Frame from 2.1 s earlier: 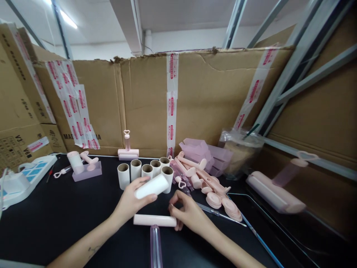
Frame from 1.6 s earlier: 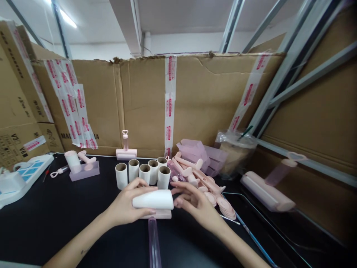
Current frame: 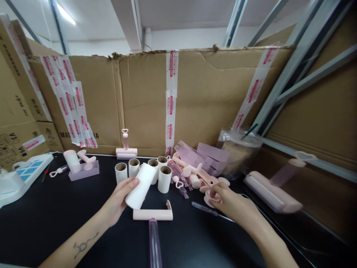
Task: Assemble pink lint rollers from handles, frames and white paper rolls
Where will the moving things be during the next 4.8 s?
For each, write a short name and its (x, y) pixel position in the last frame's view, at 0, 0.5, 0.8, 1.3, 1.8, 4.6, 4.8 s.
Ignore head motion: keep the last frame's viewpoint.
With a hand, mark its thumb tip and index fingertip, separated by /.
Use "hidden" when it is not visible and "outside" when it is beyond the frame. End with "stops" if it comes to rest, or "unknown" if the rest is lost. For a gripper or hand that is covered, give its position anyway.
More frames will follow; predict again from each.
white paper roll: (140, 186) (156, 198) (157, 199) (158, 202) (158, 201) (114, 171) (114, 171)
pink roller frame: (153, 214) (153, 214) (153, 214) (153, 214) (153, 214) (175, 226) (182, 225)
translucent purple handle: (155, 243) (155, 243) (155, 243) (155, 243) (155, 243) (149, 215) (153, 213)
clear-handled screwdriver: (211, 211) (211, 211) (211, 211) (211, 211) (211, 211) hidden (238, 203)
left hand: (138, 178)/(142, 179) (153, 200)/(152, 187) (154, 206)/(148, 187) (158, 212)/(151, 190) (159, 210)/(150, 189) (157, 230)/(165, 208) (167, 227)/(166, 215)
right hand: (211, 195)/(211, 196) (172, 211)/(170, 199) (176, 208)/(173, 200) (178, 213)/(173, 201) (176, 210)/(172, 202) (207, 192)/(202, 186) (245, 180)/(236, 179)

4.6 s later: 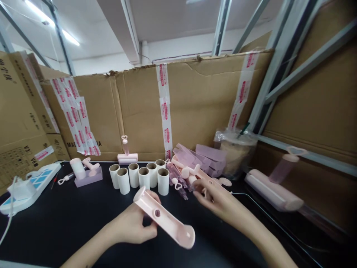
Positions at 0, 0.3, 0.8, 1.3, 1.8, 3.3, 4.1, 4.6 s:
pink roller frame: (165, 218) (170, 216) (165, 222) (164, 220) (163, 219) (160, 224) (163, 206) (184, 150)
translucent purple handle: (146, 214) (149, 212) (148, 220) (147, 219) (146, 217) (145, 224) (150, 215) (152, 201)
clear-handled screwdriver: hidden (214, 193) (188, 201) (188, 212) (195, 204) (186, 208) (170, 234) (193, 163)
left hand: (153, 227)/(161, 206) (161, 223)/(162, 214) (160, 229)/(161, 222) unknown
right hand: (200, 190)/(196, 185) (229, 175)/(223, 175) (191, 198)/(199, 192) (183, 219)/(181, 214) (186, 203)/(184, 202) (179, 201)/(180, 210) (166, 224)/(168, 225) (187, 164)/(188, 164)

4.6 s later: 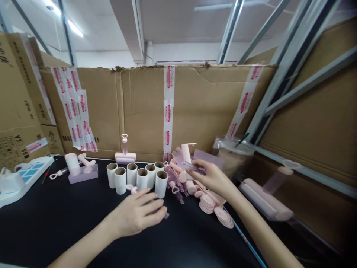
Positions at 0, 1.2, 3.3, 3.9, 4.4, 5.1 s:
translucent purple handle: (151, 203) (165, 166) hidden hidden hidden hidden
clear-handled screwdriver: (194, 167) hidden hidden (239, 208) stops
pink roller frame with purple handle: (126, 155) (126, 155) (127, 140) (161, 217) (166, 192) (159, 202)
white paper roll: (126, 159) (126, 159) (128, 147) (157, 232) (166, 181) (171, 197)
translucent purple roller cover: (126, 160) (126, 160) (128, 148) (156, 235) (167, 182) (210, 184)
left hand: (153, 209)/(165, 210) (181, 176)/(181, 170) (128, 131)/(127, 129) (174, 203)/(166, 191) (166, 219)/(164, 211) (148, 207)/(149, 201)
right hand: (188, 168)/(188, 169) (181, 163)/(179, 161) (225, 177)/(221, 177) (161, 212)/(160, 210) (175, 207)/(159, 197) (217, 167)/(210, 161)

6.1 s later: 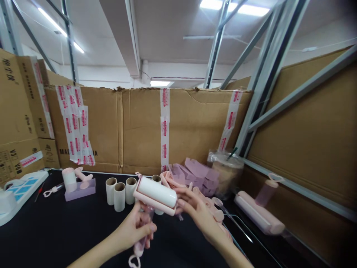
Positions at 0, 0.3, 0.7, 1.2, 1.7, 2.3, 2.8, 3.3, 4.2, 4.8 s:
pink roller frame with purple handle: (153, 205) (157, 215) (148, 254) (150, 261) (151, 258) (149, 257) (152, 259) (152, 239) (154, 237) (154, 237)
white paper roll: (157, 193) (160, 202) (143, 240) (152, 243) (151, 239) (151, 239) (152, 232) (144, 208) (154, 225) (144, 210)
round pink end cap: hidden hidden hidden hidden hidden hidden (164, 230) (151, 201) (165, 225) (177, 212)
left hand: (157, 225)/(150, 210) (147, 264)/(152, 229) (154, 235)/(153, 227) (161, 257)/(162, 238) (161, 250)/(160, 240) (160, 247)/(161, 237) (159, 239)/(161, 231) (149, 213)/(147, 197) (151, 229)/(159, 214) (147, 216)/(145, 198)
right hand: (179, 198)/(173, 190) (177, 203)/(174, 201) (159, 228)/(163, 226) (168, 242)/(168, 233) (165, 239)/(166, 234) (165, 238)/(165, 233) (166, 240)/(167, 233) (167, 232)/(165, 224) (165, 235)/(163, 220) (180, 219)/(178, 215)

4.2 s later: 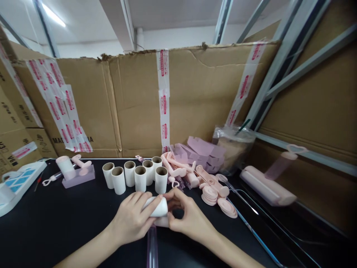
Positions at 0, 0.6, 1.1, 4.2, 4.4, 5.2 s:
clear-handled screwdriver: (242, 198) (242, 198) (242, 198) (246, 173) (254, 164) (200, 218)
pink roller frame with purple handle: (156, 223) (156, 223) (156, 223) (157, 212) (154, 206) (154, 224)
white paper roll: (155, 207) (143, 193) (149, 193) (100, 186) stops
round pink end cap: (167, 206) (180, 192) (196, 197) (195, 193) stops
left hand: (152, 211)/(160, 195) (147, 199)/(143, 181) (138, 184)/(139, 177) (143, 217)/(149, 200) (144, 213)/(146, 204) (150, 230)/(147, 208)
right hand: (167, 216)/(164, 202) (183, 199)/(181, 195) (197, 197)/(192, 196) (227, 179)/(234, 184) (207, 182)/(208, 183) (189, 216)/(186, 219)

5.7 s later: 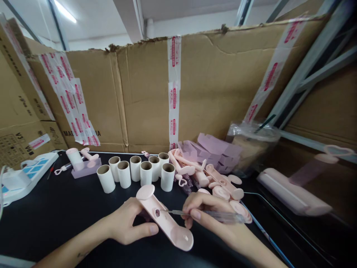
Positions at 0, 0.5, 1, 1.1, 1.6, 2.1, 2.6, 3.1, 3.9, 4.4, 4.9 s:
clear-handled screwdriver: (205, 215) (204, 215) (204, 216) (205, 217) (203, 217) (202, 218) (203, 216) (203, 213) (198, 217) (197, 217) (224, 208)
pink roller frame with purple handle: (162, 219) (162, 222) (162, 223) (161, 222) (161, 225) (162, 226) (163, 221) (162, 224) (161, 227) (160, 229) (161, 214)
left hand: (159, 229)/(167, 214) (158, 225)/(163, 218) (158, 225)/(163, 219) (158, 225)/(163, 219) (158, 229)/(158, 227) (159, 232)/(156, 226) (162, 231)/(162, 217) (154, 217)/(160, 188) (160, 231)/(161, 223) (160, 235)/(163, 221) (159, 217)/(160, 202)
right hand: (190, 211)/(188, 217) (189, 211)/(188, 217) (191, 211)/(189, 217) (192, 213)/(190, 219) (191, 212)/(189, 218) (190, 213)/(189, 220) (192, 211)/(190, 217) (190, 207)/(190, 215) (188, 214)/(186, 222) (188, 216)/(186, 222) (212, 202)/(197, 202)

